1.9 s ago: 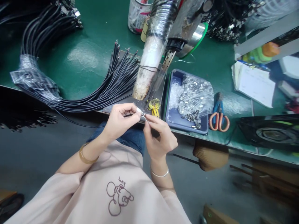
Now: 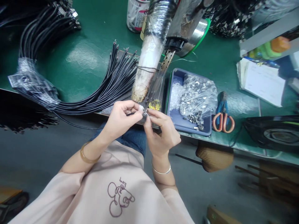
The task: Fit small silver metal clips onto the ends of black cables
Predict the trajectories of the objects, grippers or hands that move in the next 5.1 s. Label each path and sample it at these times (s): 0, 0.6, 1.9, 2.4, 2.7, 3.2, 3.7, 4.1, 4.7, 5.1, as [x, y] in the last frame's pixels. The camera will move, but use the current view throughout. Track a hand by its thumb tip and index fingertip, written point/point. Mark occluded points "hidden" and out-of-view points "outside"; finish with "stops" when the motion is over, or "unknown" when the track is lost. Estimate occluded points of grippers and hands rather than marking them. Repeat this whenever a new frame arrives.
thin solder wire: hidden [149, 116] [147, 115] [147, 114] [148, 114] [147, 114] [148, 114] [148, 114] [153, 114] [157, 113]
left hand: [144, 113]/[143, 115] [144, 114]/[144, 115] [143, 113]/[141, 118] [143, 113]/[141, 118] [143, 114]/[143, 116] [144, 114]/[144, 117] [143, 114]/[142, 117] [143, 114]/[142, 116] [144, 121]/[145, 122] [141, 124]/[140, 127]
right hand: [147, 117]/[146, 121] [148, 118]/[147, 122] [148, 117]/[147, 122] [148, 116]/[147, 122] [148, 116]/[147, 122] [148, 117]/[146, 121] [147, 116]/[147, 121] [147, 117]/[147, 123] [151, 118]/[150, 119] [161, 123]/[159, 124]

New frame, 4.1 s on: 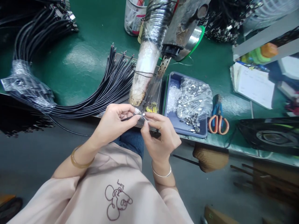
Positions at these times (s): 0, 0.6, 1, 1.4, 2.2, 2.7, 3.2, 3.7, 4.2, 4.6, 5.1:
thin solder wire: [145, 118] [150, 118] [154, 117] [158, 117] [182, 95] [177, 102] [172, 111] [165, 121] [147, 126] [146, 121] hidden
small silver metal clip: hidden hidden hidden hidden [188, 118] [147, 125] [148, 125] [142, 126] [143, 122] [142, 117] [143, 114]
left hand: [140, 118]/[140, 120] [142, 124]/[143, 125] [138, 127]/[138, 131] [135, 130]/[139, 129] [141, 133]/[137, 133] [140, 129]/[137, 134] [141, 129]/[136, 136] [144, 129]/[139, 137] [143, 125]/[143, 126] [139, 120]/[141, 120] [139, 116]/[141, 118]
right hand: [145, 121]/[144, 127] [148, 121]/[148, 123] [158, 127]/[156, 128] [162, 129]/[156, 134] [188, 119]/[189, 122] [151, 125]/[146, 130] [150, 125]/[146, 132] [174, 134]/[173, 132] [147, 129]/[145, 131] [146, 124]/[144, 128] [146, 120]/[144, 124]

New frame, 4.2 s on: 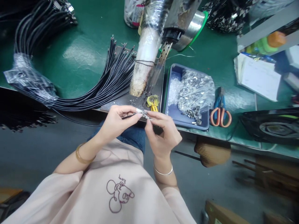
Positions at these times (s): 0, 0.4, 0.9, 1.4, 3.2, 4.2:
black cable: [77, 122] [79, 121] [79, 119] [78, 122] [75, 123] [69, 127]
thin solder wire: [148, 117] [147, 112] hidden hidden hidden [182, 111]
small silver metal clip: [144, 113] [143, 108] [144, 105] [143, 112] [139, 120] hidden
left hand: [144, 116]/[144, 117] [140, 111]/[142, 112] [140, 107]/[142, 109] [141, 114]/[139, 118] [137, 121]/[136, 123] [140, 128]/[137, 128]
right hand: [148, 120]/[146, 122] [147, 115]/[145, 119] [147, 111]/[145, 115] [146, 116]/[146, 121] unknown

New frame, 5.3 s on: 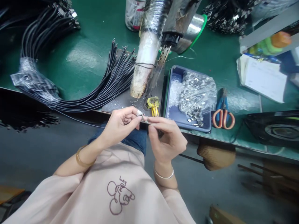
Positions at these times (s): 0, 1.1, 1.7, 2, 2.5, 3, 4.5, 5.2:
thin solder wire: hidden hidden hidden [148, 121] [146, 114] [145, 110] hidden hidden
small silver metal clip: [145, 118] [140, 122] [143, 116] [143, 115] [143, 111] stops
left hand: [144, 119]/[140, 120] [142, 123]/[137, 131] [142, 118]/[139, 122] [142, 116]/[138, 121] [143, 112]/[140, 116] [143, 108]/[142, 111] [142, 109]/[141, 114] [142, 110]/[140, 113]
right hand: [150, 123]/[151, 124] [144, 122]/[143, 125] [152, 119]/[153, 120] [146, 121]/[147, 123] [146, 117]/[145, 120] [146, 113]/[144, 118] [145, 112]/[144, 115] [146, 114]/[145, 117]

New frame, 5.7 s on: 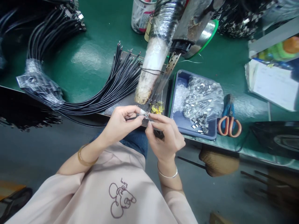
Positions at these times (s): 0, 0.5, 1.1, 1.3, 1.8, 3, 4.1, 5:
thin solder wire: hidden hidden hidden hidden [150, 128] [187, 85] [163, 129] [161, 130]
small silver metal clip: [147, 115] [147, 115] [148, 117] [150, 120] [148, 122] [147, 125] hidden hidden
small silver metal clip: hidden hidden hidden hidden hidden [189, 117] [152, 122] [151, 123]
left hand: [146, 118]/[144, 121] [146, 117]/[144, 120] [148, 120]/[147, 123] [148, 124]/[146, 125] [143, 129]/[146, 132] [144, 128]/[140, 130] [143, 126]/[137, 132] [141, 127]/[137, 134]
right hand: [149, 121]/[148, 127] [149, 119]/[147, 122] [150, 121]/[149, 124] [152, 120]/[152, 122] [147, 127]/[148, 128] [190, 118]/[189, 120] [153, 125]/[154, 120] [153, 126]/[153, 121]

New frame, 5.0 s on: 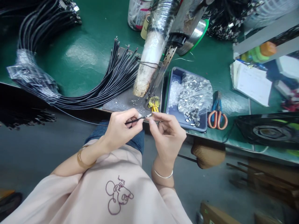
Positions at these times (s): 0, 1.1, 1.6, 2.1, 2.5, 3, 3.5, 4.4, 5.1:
thin solder wire: [158, 122] [156, 122] [163, 111] [148, 116] [147, 112] hidden hidden hidden [148, 112]
small silver metal clip: [149, 116] [147, 118] [146, 120] [145, 113] [145, 108] [146, 105] [145, 106] [146, 105] [146, 109]
left hand: [139, 120]/[136, 127] [141, 119]/[139, 126] [145, 121]/[141, 128] [143, 115]/[145, 116] [141, 110]/[141, 113] [141, 107]/[142, 110] [140, 109]/[141, 113] [141, 107]/[143, 111] [145, 112]/[143, 116]
right hand: [150, 119]/[150, 114] [150, 120]/[146, 116] [164, 120]/[163, 116] [147, 117]/[147, 121] [147, 115]/[146, 117] [148, 111]/[147, 114] [147, 112]/[147, 115] [148, 110]/[147, 114] [148, 115]/[146, 117]

